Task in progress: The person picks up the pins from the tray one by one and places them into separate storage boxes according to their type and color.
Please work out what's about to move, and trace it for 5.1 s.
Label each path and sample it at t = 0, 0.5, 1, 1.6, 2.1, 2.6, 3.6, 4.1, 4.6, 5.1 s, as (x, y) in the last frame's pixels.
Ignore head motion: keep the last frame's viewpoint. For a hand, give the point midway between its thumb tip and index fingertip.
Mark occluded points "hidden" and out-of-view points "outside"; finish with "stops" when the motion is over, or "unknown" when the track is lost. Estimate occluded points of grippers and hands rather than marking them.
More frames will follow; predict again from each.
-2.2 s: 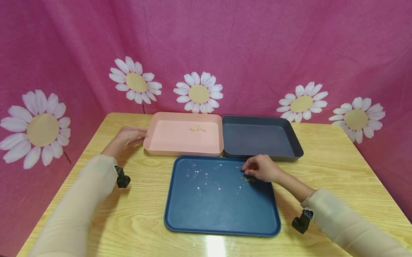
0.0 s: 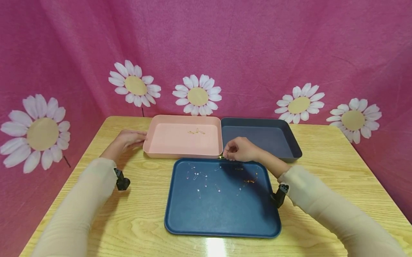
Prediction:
gold safety pin: (221, 157) (213, 140) (206, 132) (200, 129) (198, 134) stops
right hand: (228, 156) (218, 140) (212, 132) (205, 129) (205, 133) (204, 133) (222, 138) (237, 158) (248, 177) (250, 180)

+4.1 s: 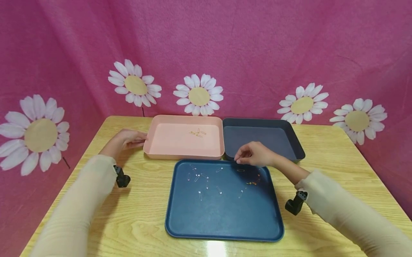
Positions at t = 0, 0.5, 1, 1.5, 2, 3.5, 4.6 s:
gold safety pin: (253, 183) (251, 184) (250, 185) (248, 183) (246, 183) (226, 161) (211, 133)
right hand: (238, 160) (250, 179) (251, 182) (248, 180) (249, 179) (231, 159) (215, 132)

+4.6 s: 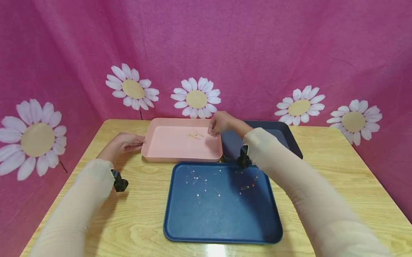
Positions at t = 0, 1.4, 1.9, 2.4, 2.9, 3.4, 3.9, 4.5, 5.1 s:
gold safety pin: (209, 136) hidden hidden (190, 139) stops
gold safety pin: (245, 188) (245, 188) (245, 188) (245, 188) (245, 188) (245, 188) (244, 187) (240, 185) (231, 176)
right hand: (213, 134) (193, 139) (194, 137) (210, 147) (235, 170) (245, 181) (245, 183) (244, 181) (233, 174)

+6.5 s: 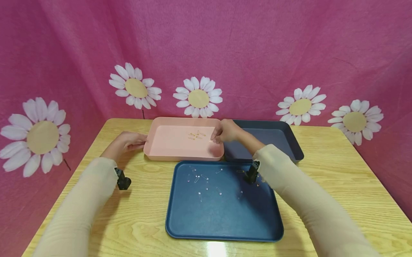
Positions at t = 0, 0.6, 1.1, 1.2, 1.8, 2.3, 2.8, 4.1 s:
right hand: (216, 141) (213, 135) (210, 135) (210, 135) (225, 150) (239, 166) (240, 174) (241, 174)

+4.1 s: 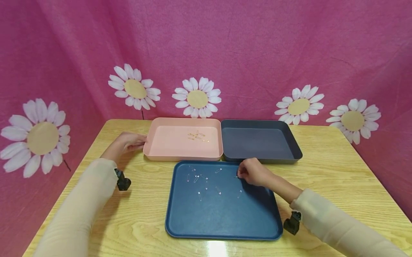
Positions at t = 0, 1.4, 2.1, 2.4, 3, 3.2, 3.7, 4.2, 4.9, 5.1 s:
gold safety pin: (238, 177) (217, 150) (206, 139) (202, 136) (193, 137) (193, 138) (197, 143) stops
right hand: (241, 174) (220, 148) (210, 137) (207, 136) (199, 140) (199, 138) (211, 143) (238, 166) (259, 179) (258, 180)

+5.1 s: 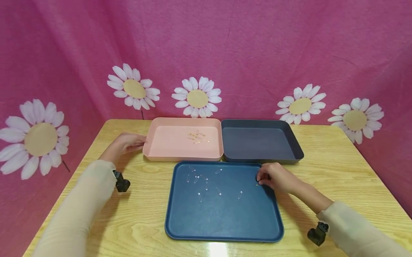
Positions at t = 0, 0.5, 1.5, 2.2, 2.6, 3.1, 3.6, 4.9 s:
gold safety pin: (258, 183) (255, 180) (230, 174) (215, 157) (211, 147) (205, 138) (195, 136) (194, 137)
right hand: (259, 180) (257, 177) (233, 171) (219, 155) (216, 146) (210, 138) (201, 134) (205, 149)

